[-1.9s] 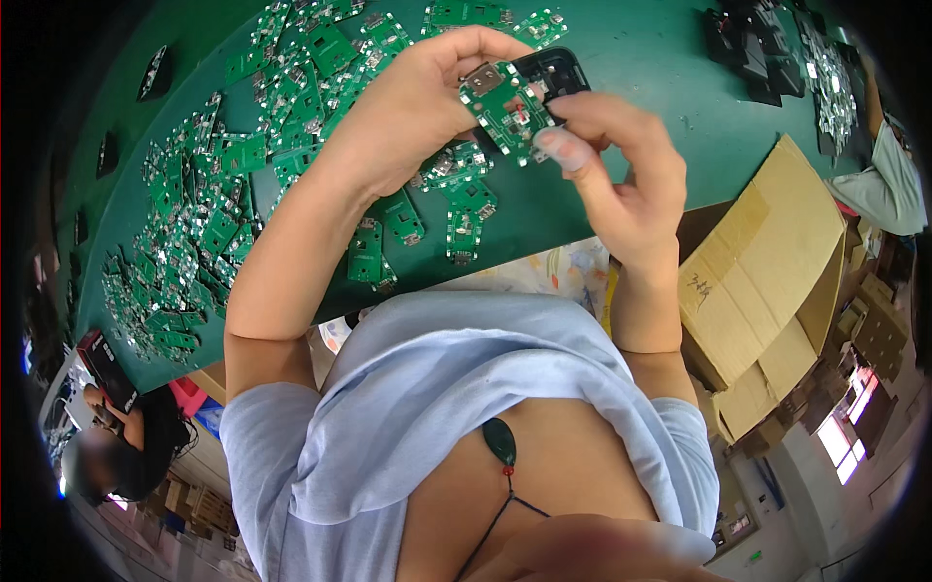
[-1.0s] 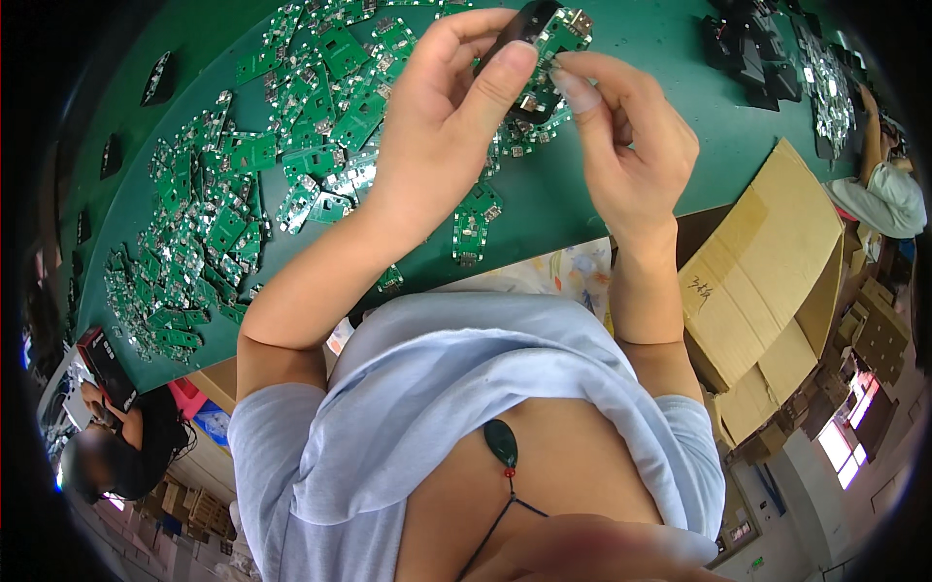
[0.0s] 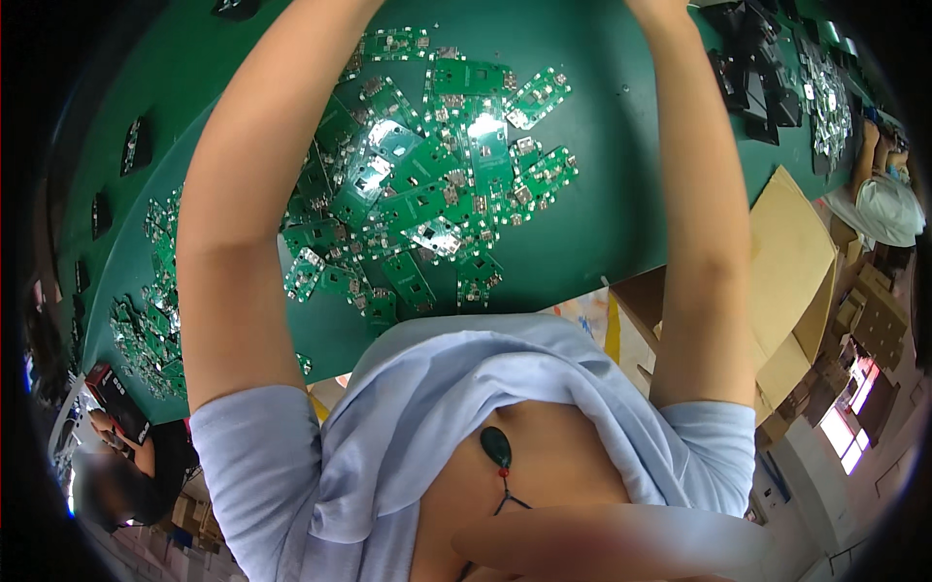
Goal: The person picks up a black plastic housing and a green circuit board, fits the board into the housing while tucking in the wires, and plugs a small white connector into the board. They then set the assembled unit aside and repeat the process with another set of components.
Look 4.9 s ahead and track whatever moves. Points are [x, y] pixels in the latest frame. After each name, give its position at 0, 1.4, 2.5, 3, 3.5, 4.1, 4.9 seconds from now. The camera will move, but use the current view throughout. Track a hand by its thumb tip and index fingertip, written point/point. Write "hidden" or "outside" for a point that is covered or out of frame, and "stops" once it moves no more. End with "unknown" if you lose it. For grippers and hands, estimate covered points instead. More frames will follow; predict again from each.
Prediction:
black plastic housing: hidden [467, 108] [495, 129] [516, 122] [499, 142] [516, 140] [520, 153]
green circuit board: hidden [566, 77] [534, 131] [551, 142] [544, 160] [550, 157] [552, 165]
left hand: outside [459, 93]/[461, 69] [533, 125]/[513, 83] [526, 135]/[562, 115] [540, 143]/[534, 129] [541, 143]/[538, 106] [537, 149]/[555, 94]
right hand: outside [571, 97]/[586, 83] [552, 144]/[589, 97] [569, 140]/[582, 142] [561, 155]/[569, 135] [570, 169]/[590, 169] [570, 172]/[580, 172]

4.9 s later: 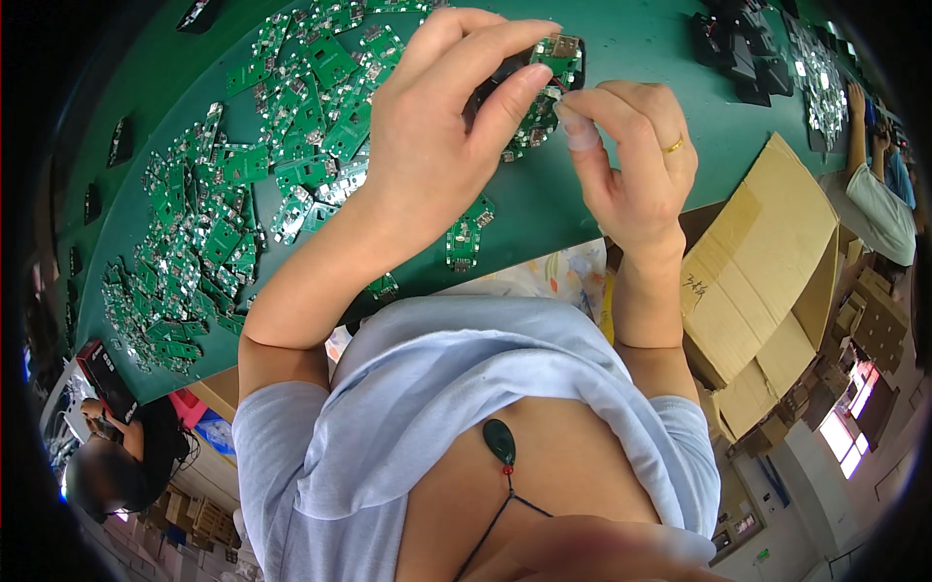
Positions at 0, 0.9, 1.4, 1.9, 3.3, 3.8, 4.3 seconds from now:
black plastic housing: [517, 76] [515, 62] [527, 70] [536, 81] hidden hidden hidden
green circuit board: [548, 87] [545, 67] [499, 119] [544, 75] hidden hidden hidden
black plastic housing: hidden hidden hidden hidden outside [474, 65] [502, 69]
left hand: [533, 73]/[549, 23] [518, 50]/[522, 6] [529, 86]/[530, 60] [558, 90]/[532, 46] outside [455, 56]/[474, 28] [502, 53]/[515, 35]
right hand: [567, 108]/[576, 97] [547, 85]/[588, 59] [535, 144]/[520, 119] [555, 94]/[563, 77] outside [521, 19]/[515, 9] [567, 53]/[563, 35]

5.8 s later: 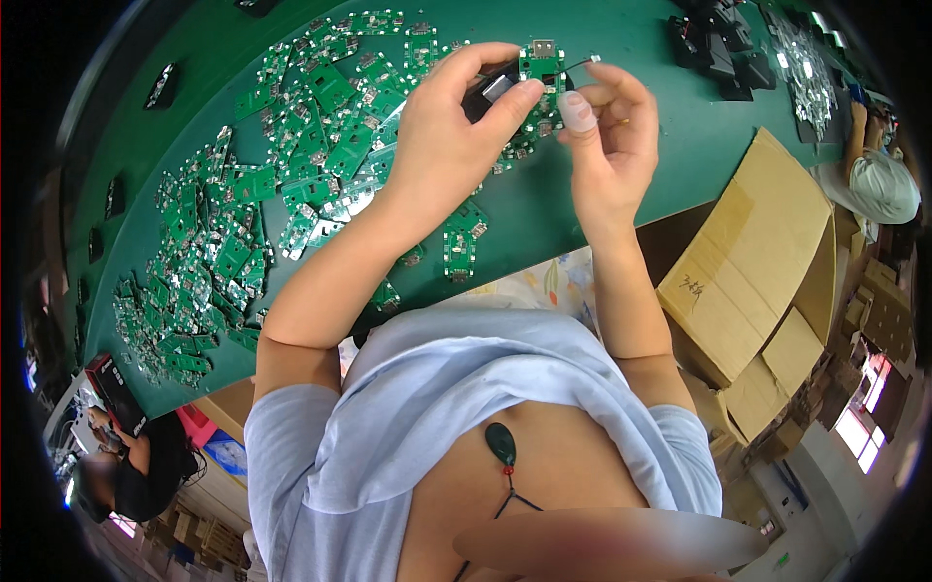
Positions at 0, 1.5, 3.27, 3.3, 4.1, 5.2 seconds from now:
black plastic housing: [502, 90] [497, 106] [500, 93] [499, 93] [491, 115] [494, 109]
green circuit board: [540, 84] [534, 102] [545, 85] [545, 86] [535, 94] [529, 102]
left hand: [536, 88]/[518, 53] [521, 101]/[527, 52] [520, 104]/[546, 57] [519, 103]/[545, 56] [509, 109]/[540, 59] [516, 108]/[526, 58]
right hand: [564, 98]/[587, 76] [546, 122]/[563, 116] [554, 117]/[562, 102] [554, 117]/[562, 102] [553, 118]/[557, 102] [550, 123]/[558, 115]

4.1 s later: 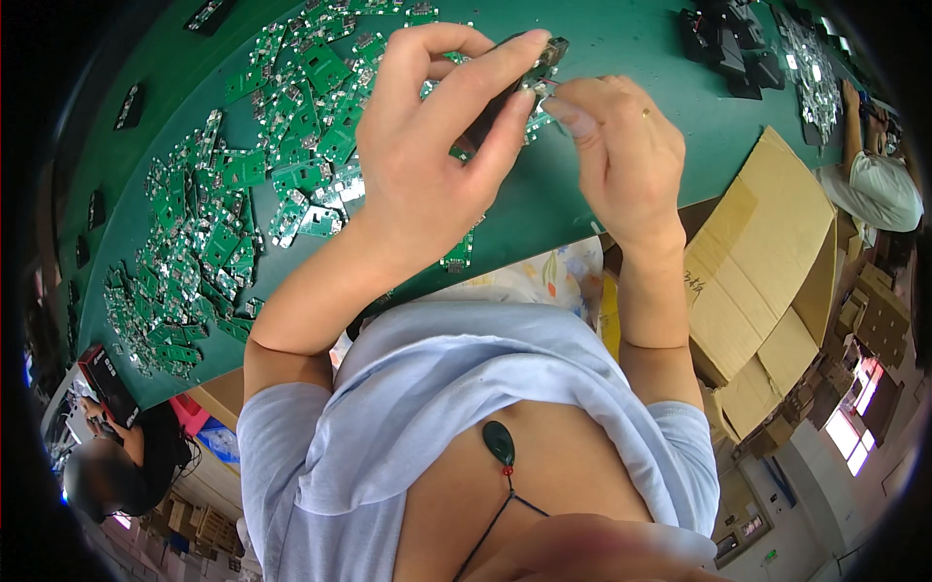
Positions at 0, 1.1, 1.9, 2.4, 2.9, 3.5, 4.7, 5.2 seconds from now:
black plastic housing: [495, 99] [497, 92] [491, 101] [496, 103] [499, 105] [507, 90] [517, 100] [509, 76]
green circuit board: [543, 79] [535, 87] [544, 93] [553, 87] [553, 77] [548, 84] [542, 90] [519, 66]
left hand: [513, 93]/[551, 42] [521, 93]/[534, 41] [523, 100]/[545, 46] [529, 99]/[549, 48] [520, 92]/[551, 39] [524, 93]/[536, 32] [497, 85]/[504, 58] [513, 74]/[494, 31]
right hand: [559, 105]/[565, 88] [556, 110]/[566, 101] [579, 120]/[566, 96] [573, 117]/[567, 103] [570, 117]/[567, 108] [570, 95]/[597, 53] [550, 98]/[557, 90] [527, 86]/[530, 74]

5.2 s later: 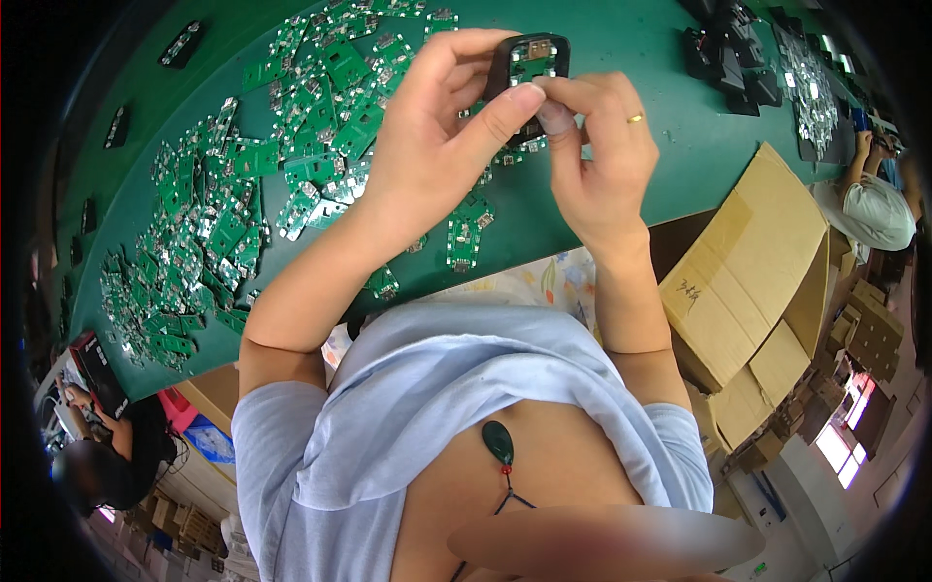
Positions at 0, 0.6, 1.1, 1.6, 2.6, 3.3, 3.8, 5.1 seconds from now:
black plastic housing: [524, 84] outside outside stops
green circuit board: [534, 76] outside outside stops
black plastic housing: hidden hidden [478, 25] [378, 152] [475, 110] [508, 109] [513, 104] [520, 97]
green circuit board: hidden hidden hidden hidden [596, 94] [587, 99] [598, 80] [540, 118]
bunch of green circuit boards: [382, 87] [382, 87] [382, 87] [468, 91] [543, 29] stops
left hand: [530, 82]/[514, 41] outside outside [383, 123]/[386, 122] [482, 97]/[487, 87] [509, 91]/[521, 71] [506, 86]/[516, 62] [537, 101]/[563, 66]
right hand: [540, 95]/[545, 84] outside [491, 50]/outside [486, 157]/[505, 87] [602, 112]/[617, 89] [618, 99]/[640, 65] [615, 114]/[606, 78] [572, 108]/[573, 102]

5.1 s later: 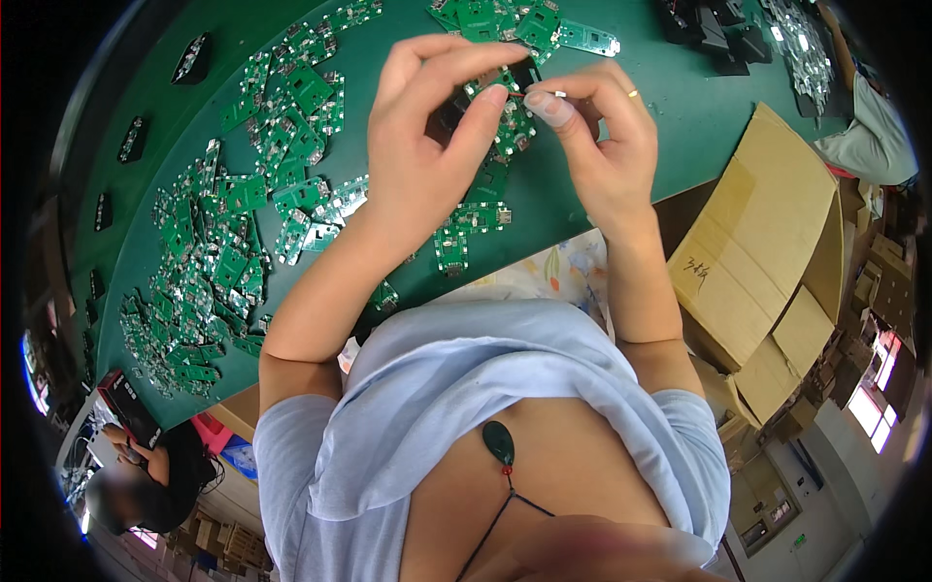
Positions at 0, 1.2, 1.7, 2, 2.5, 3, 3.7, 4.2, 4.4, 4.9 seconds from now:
black plastic housing: [481, 93] [468, 99] [468, 90] [468, 99] [475, 79] [467, 112] [465, 100] [458, 105] [460, 104] [478, 109]
green circuit board: [505, 111] [499, 114] [506, 112] [504, 111] [505, 112] [500, 124] [486, 115] [487, 116] [492, 118] [510, 113]
left hand: [500, 93]/[518, 52] [502, 85]/[520, 51] [500, 84]/[503, 65] [498, 86]/[500, 63] [502, 101]/[514, 78] [490, 89]/[489, 69] [488, 89]/[477, 59] [487, 90]/[483, 58] [491, 92]/[487, 60] [505, 98]/[508, 62]
right hand: [540, 94]/[540, 87] [523, 80]/[540, 79] [518, 88]/[521, 75] [515, 85]/[518, 71] [540, 97]/[531, 93] [515, 106]/[523, 80] [522, 127]/[532, 118] [524, 133]/[522, 113] [527, 136]/[523, 114] [545, 123]/[538, 124]

